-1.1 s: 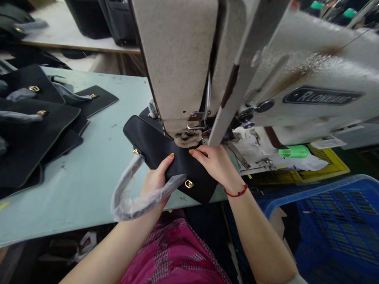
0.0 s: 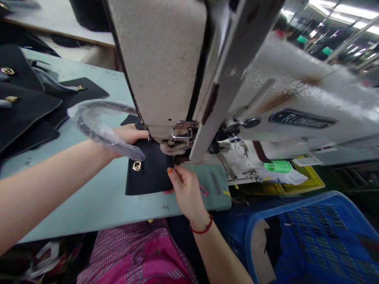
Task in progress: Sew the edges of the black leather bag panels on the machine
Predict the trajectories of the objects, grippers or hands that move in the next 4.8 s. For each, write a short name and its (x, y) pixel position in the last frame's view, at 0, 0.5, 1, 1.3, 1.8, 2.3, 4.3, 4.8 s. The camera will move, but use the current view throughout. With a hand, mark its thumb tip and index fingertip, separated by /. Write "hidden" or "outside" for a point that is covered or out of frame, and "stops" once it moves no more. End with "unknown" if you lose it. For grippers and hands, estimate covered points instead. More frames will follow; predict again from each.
black leather bag panel with wrapped handle: (151, 160) (150, 167) (151, 166) (150, 166) (149, 165) (146, 156) (126, 179) (130, 173)
left hand: (155, 127)/(158, 127) (109, 186)/(138, 169) (161, 181)/(162, 180) (160, 181)/(158, 193) (161, 180)/(162, 189) (164, 168)/(162, 182) unknown
right hand: (168, 169)/(165, 179) (169, 180)/(166, 190) (169, 191)/(160, 194) (170, 182)/(165, 198) (170, 180)/(168, 196) (169, 166)/(165, 178) (182, 174)/(176, 177) (162, 165)/(169, 182)

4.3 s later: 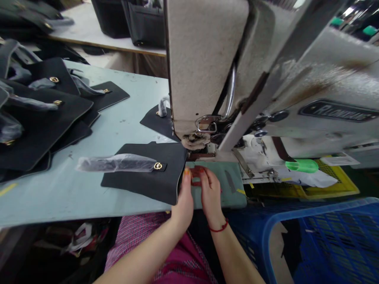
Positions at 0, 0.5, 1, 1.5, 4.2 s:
black leather bag panel with wrapped handle: (148, 172) (152, 167) (151, 174) (151, 171) (127, 152)
right hand: (198, 170)/(192, 173) (180, 160)/(187, 177) (186, 163)/(192, 178) (188, 158)/(196, 174) (184, 175)/(178, 186)

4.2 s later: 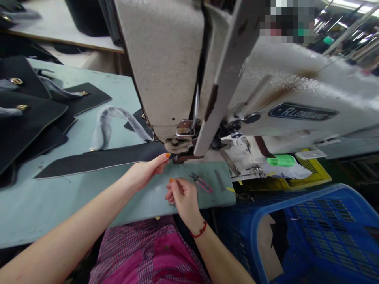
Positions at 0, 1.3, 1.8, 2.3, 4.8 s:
black leather bag panel with wrapped handle: (107, 159) hidden (120, 208) (150, 219) (119, 236)
right hand: (172, 178)/(167, 190) (171, 196)/(171, 202) (164, 157)/(164, 173) (167, 161)/(173, 177) (187, 213)/(186, 201)

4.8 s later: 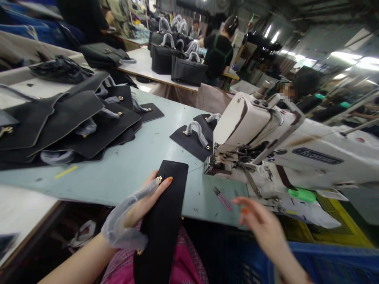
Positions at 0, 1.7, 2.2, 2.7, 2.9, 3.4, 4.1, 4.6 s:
black leather bag panel with wrapped handle: (164, 217) (187, 150) stops
black leather bag panel with wrapped handle: hidden (150, 216) (179, 261) (169, 225) (189, 194) (173, 159) (199, 162) (199, 163)
right hand: (223, 210)/(219, 203) (208, 191)/(195, 178) (203, 211)/(203, 223) (232, 202)/(223, 199) (222, 203)/(216, 198) (196, 206)/(189, 209) (212, 167)/(201, 176) (211, 167)/(200, 176)

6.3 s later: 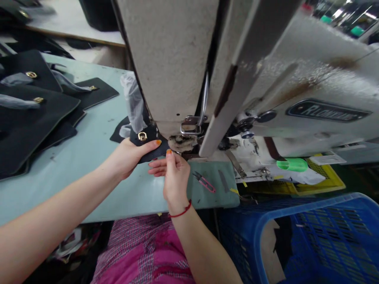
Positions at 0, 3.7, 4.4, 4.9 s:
black leather bag panel with wrapped handle: (149, 142) (119, 168) (120, 165) (121, 162)
left hand: (161, 143)/(159, 139) (145, 176)/(156, 167) (149, 172)/(155, 164) unknown
right hand: (170, 151)/(158, 163) (176, 169)/(177, 182) (177, 161)/(184, 177) (176, 176)/(173, 186)

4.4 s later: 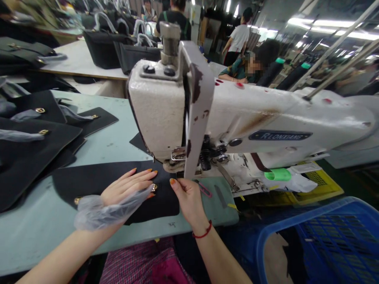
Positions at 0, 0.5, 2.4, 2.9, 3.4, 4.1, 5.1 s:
black leather bag panel with wrapped handle: (118, 189) (120, 187) (116, 187) (117, 186) (139, 181) (135, 181) (131, 180)
right hand: (172, 181)/(180, 195) (172, 195)/(170, 206) (171, 194)/(172, 206) (171, 181)/(171, 194) (170, 174)/(169, 189) (172, 180)/(169, 188) (174, 206)/(171, 214)

